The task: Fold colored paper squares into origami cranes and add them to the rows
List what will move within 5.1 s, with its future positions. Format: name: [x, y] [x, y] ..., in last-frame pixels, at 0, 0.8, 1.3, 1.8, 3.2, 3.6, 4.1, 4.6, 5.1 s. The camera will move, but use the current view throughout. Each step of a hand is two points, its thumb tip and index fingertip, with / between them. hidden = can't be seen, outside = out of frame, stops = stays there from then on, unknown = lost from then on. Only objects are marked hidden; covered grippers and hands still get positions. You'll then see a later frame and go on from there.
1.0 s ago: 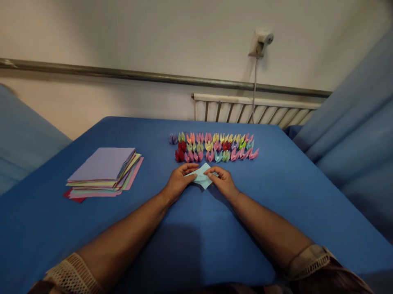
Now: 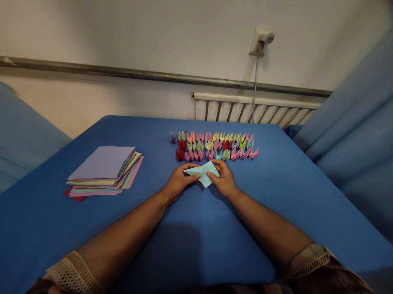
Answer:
light blue origami paper: [204, 173] [202, 174] [201, 180] [198, 187] [196, 177] [199, 177] stops
left hand: [202, 176]/[199, 168] [204, 175]/[203, 171] [205, 177]/[201, 176] [203, 184]/[201, 179] [195, 174]/[199, 164] [201, 182]/[201, 177] [199, 178]/[197, 180] stops
right hand: [207, 173]/[210, 163] [202, 178]/[209, 177] [203, 182]/[206, 182] [207, 176]/[210, 178] [205, 194]/[203, 178] [215, 184]/[212, 177] [212, 190]/[206, 181] stops

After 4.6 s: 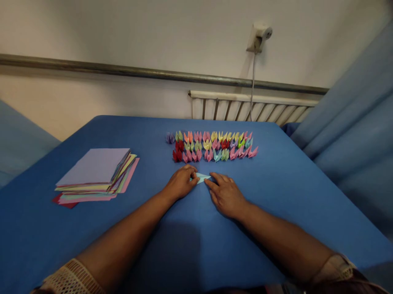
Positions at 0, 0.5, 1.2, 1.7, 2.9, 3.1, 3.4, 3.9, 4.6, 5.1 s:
light blue origami paper: [200, 177] [200, 178] [200, 178] [201, 178] [201, 177] [200, 178] [196, 178] stops
left hand: [198, 178]/[196, 181] [198, 178]/[196, 181] [198, 178]/[201, 174] [200, 178]/[199, 179] [198, 180]/[202, 179] [198, 181]/[201, 179] [192, 186]/[196, 181] [187, 185]/[190, 176] [192, 192]/[198, 177] [187, 186]/[196, 179]
right hand: [211, 191]/[205, 180] [211, 191]/[204, 180] [211, 190]/[208, 178] [212, 189]/[207, 178] [206, 190]/[211, 173] [204, 192]/[204, 175] [204, 191]/[204, 176] [197, 190]/[199, 174] unknown

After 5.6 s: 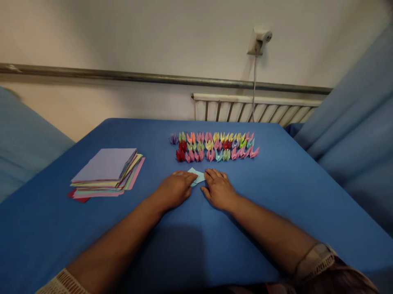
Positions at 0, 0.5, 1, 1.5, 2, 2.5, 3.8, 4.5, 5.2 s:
light blue origami paper: [196, 176] [198, 177] [196, 172] [201, 179] [200, 178] [203, 183] stops
left hand: [190, 189]/[199, 178] [195, 180]/[202, 175] [198, 173]/[198, 173] [202, 177]/[202, 177] [199, 177]/[199, 177] [199, 190]/[206, 180] [202, 187]/[200, 191] [200, 188]/[201, 189] [203, 189]/[204, 190]
right hand: [202, 188]/[203, 174] [202, 188]/[202, 174] [199, 181]/[203, 180] [203, 178]/[206, 174] [205, 177]/[208, 170] [206, 181]/[204, 171] [213, 185]/[212, 187] [215, 184]/[213, 186] [205, 177]/[200, 176]

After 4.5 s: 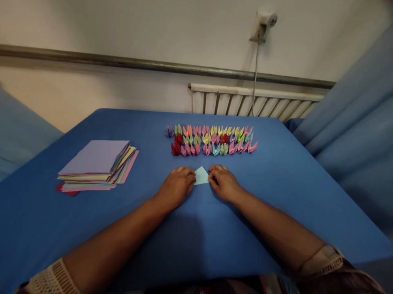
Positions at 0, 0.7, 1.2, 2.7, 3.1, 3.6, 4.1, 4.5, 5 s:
light blue origami paper: [201, 176] [201, 178] [205, 183] [198, 181] [198, 181] [199, 181] [196, 191] stops
left hand: [195, 183]/[196, 184] [198, 184]/[199, 185] [206, 195]/[205, 184] [189, 183]/[191, 183] [191, 183]/[196, 182] [197, 187]/[198, 186] [192, 187]/[197, 183] [193, 194]/[194, 194] [193, 189]/[193, 191]
right hand: [211, 179]/[209, 181] [201, 171]/[196, 170] [214, 186]/[209, 176] [202, 183]/[204, 184] [203, 183]/[200, 177] [203, 184]/[199, 181] [202, 193]/[199, 187] [199, 197]/[197, 189] [198, 192]/[198, 190]

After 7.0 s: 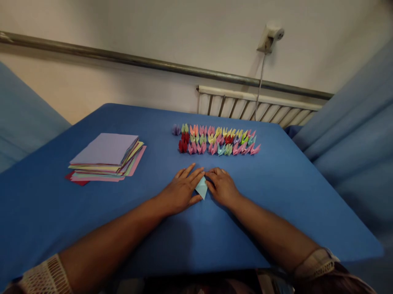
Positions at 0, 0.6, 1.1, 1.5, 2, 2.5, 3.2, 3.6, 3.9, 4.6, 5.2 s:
light blue origami paper: [201, 187] [200, 186] [200, 187] [201, 187] [201, 176] [199, 181] [194, 185] [196, 177] [198, 167] stops
left hand: [201, 197]/[205, 174] [201, 195]/[200, 174] [198, 186]/[193, 179] [198, 186]/[197, 186] [206, 176]/[204, 172] [201, 175]/[200, 176] [200, 178]/[199, 176] [195, 170]/[192, 166] [202, 176]/[200, 166] [199, 172]/[200, 176] [197, 172]/[198, 171]
right hand: [207, 182]/[203, 176] [206, 185]/[199, 180] [204, 185]/[201, 177] [204, 185]/[203, 185] [209, 179]/[207, 179] [206, 183]/[204, 183] [197, 176]/[203, 178] [201, 176]/[206, 176] [208, 169]/[211, 172] [201, 179]/[203, 176] [205, 170]/[204, 178]

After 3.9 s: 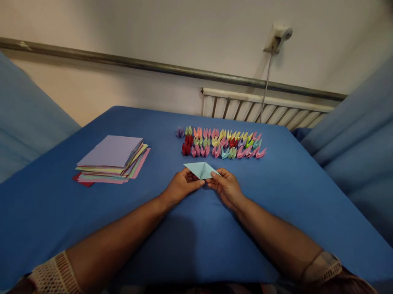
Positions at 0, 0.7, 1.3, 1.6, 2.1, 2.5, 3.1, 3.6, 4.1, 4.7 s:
light blue origami paper: [202, 171] [201, 176] [201, 174] [199, 174] [195, 170] [197, 169] [199, 172] [201, 183] [199, 181] [197, 181]
left hand: [205, 181]/[204, 170] [203, 176]/[203, 180] [200, 175]/[202, 174] [195, 170]/[197, 170] [191, 167]/[194, 166] [191, 169]/[195, 167] [195, 170]/[198, 171] [205, 181]/[206, 185] [200, 177]/[201, 179] [199, 174]/[199, 176]
right hand: [212, 173]/[215, 176] [204, 183]/[207, 180] [209, 174]/[208, 182] [209, 169]/[206, 177] [208, 171]/[206, 176] [209, 169]/[205, 176] [204, 175]/[206, 172] [202, 177]/[205, 172] [203, 179]/[201, 172] [203, 183]/[200, 178]

